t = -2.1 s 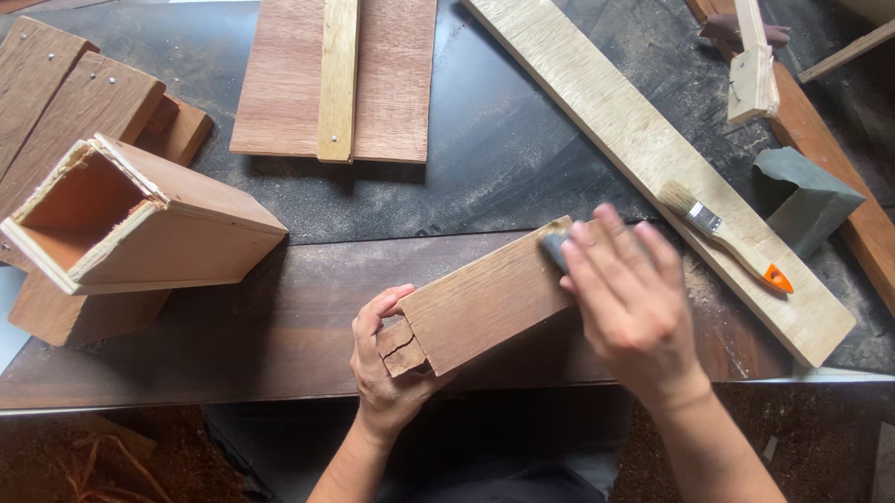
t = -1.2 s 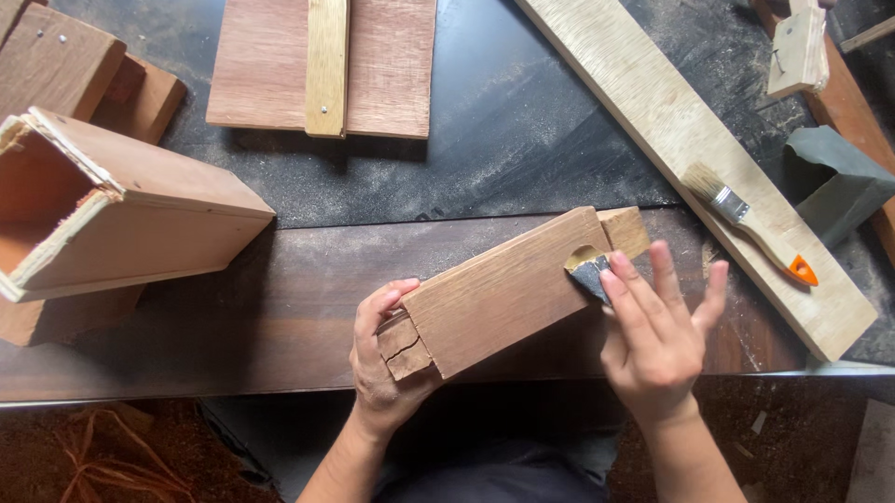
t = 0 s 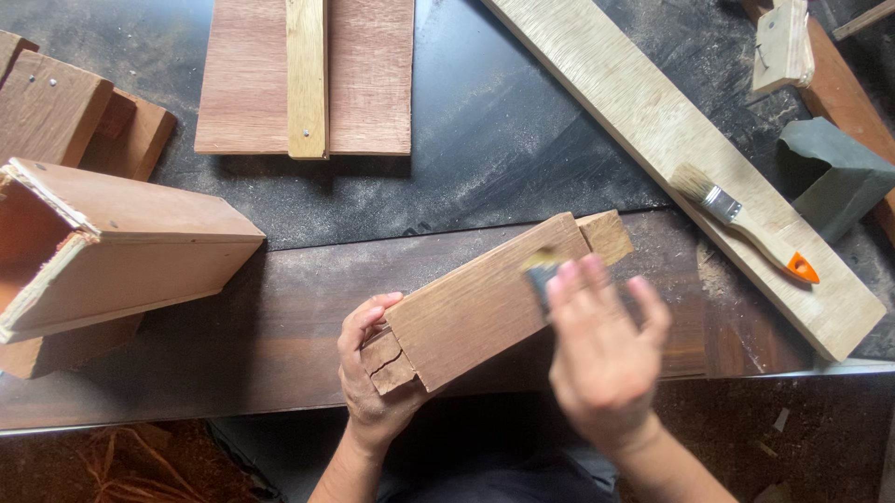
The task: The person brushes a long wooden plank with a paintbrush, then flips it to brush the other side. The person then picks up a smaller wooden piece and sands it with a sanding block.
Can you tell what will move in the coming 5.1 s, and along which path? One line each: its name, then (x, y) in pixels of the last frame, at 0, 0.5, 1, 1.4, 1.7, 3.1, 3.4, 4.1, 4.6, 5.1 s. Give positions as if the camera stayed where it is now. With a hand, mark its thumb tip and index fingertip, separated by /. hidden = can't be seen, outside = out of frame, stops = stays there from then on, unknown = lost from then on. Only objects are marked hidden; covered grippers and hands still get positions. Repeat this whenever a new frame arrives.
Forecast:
small folded sandpaper piece: (543, 277) (485, 331) (496, 296) (585, 248) (521, 251) (403, 290) (578, 195) (353, 335) (355, 375) (348, 387)
left hand: (460, 368)/(380, 311) (462, 372)/(383, 316) (458, 369)/(382, 316) (457, 370)/(381, 316) (457, 369)/(379, 317) (443, 364)/(371, 332) (444, 366)/(378, 338) (411, 347)/(366, 334) (416, 343)/(352, 324) (398, 339)/(342, 313)
right hand: (561, 305)/(554, 278) (521, 350)/(507, 322) (528, 329)/(511, 299) (596, 286)/(581, 264) (532, 294)/(515, 263) (436, 322)/(410, 293) (624, 223)/(590, 198) (385, 393)/(358, 347) (404, 421)/(370, 384) (396, 426)/(355, 402)

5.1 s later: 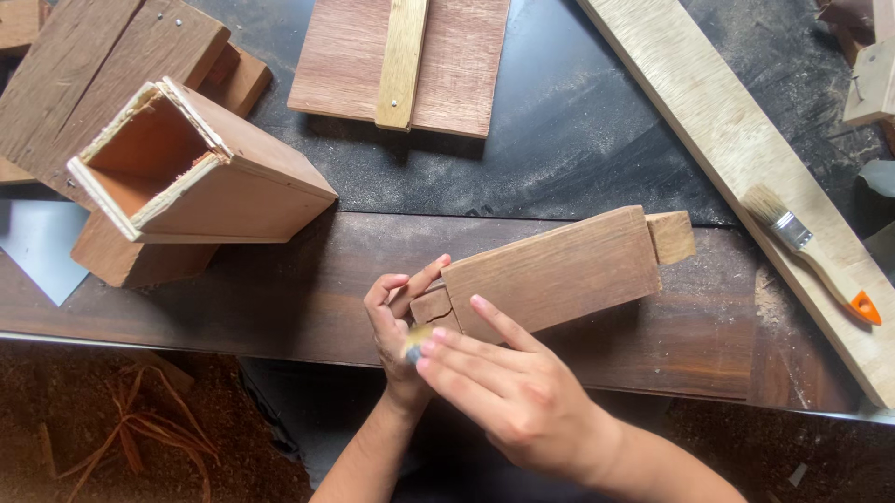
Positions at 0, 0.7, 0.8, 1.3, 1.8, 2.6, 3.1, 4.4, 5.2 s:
small folded sandpaper piece: (418, 345) (542, 344) (568, 310) (537, 291) (481, 279) (453, 337) (615, 270) (464, 279) (438, 300)
left hand: (458, 313)/(410, 279) (491, 337)/(421, 266) (494, 335)/(425, 266) (489, 336)/(424, 269) (488, 332)/(420, 267) (472, 321)/(428, 267) (476, 341)/(438, 270) (471, 336)/(440, 268) (460, 321)/(437, 266)
right hand: (458, 390)/(424, 360) (561, 372)/(551, 356) (591, 331)/(579, 324) (555, 332)/(536, 313) (505, 330)/(482, 305) (477, 378)/(460, 356) (636, 306)/(612, 288) (495, 351)/(485, 293) (458, 369)/(445, 313)

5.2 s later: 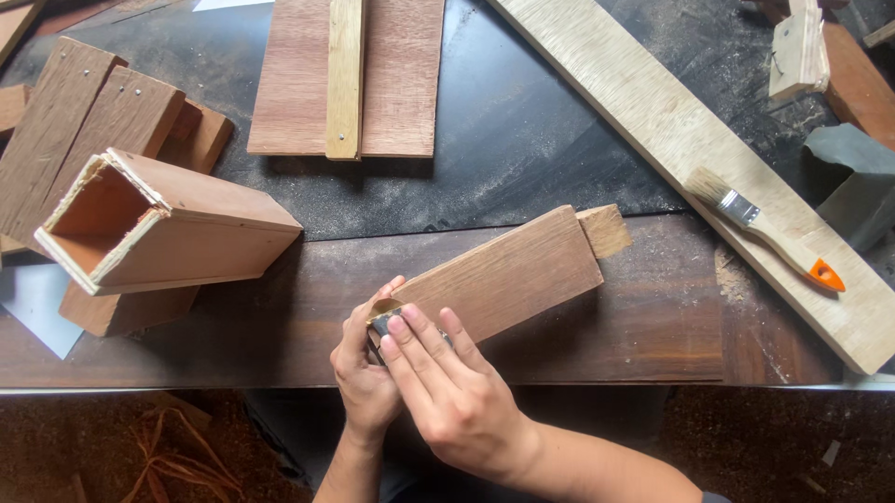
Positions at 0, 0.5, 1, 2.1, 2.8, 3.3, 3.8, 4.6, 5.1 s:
small folded sandpaper piece: (385, 317) (524, 252) (527, 274) (556, 226) (557, 216) (535, 198) (453, 279) (418, 350) (414, 362)
left hand: (424, 334)/(392, 284) (439, 356)/(392, 290) (436, 358)/(391, 292) (487, 332)/(468, 237) (480, 338)/(456, 243) (480, 341)/(442, 244) (456, 349)/(396, 272) (449, 344)/(395, 285) (446, 345)/(398, 282)
right hand: (410, 382)/(392, 329) (548, 305)/(524, 256) (560, 325)/(539, 282) (578, 282)/(564, 236) (563, 267)/(560, 230) (559, 241)/(538, 205) (477, 347)/(460, 297) (464, 391)/(444, 357) (446, 409)/(427, 371)

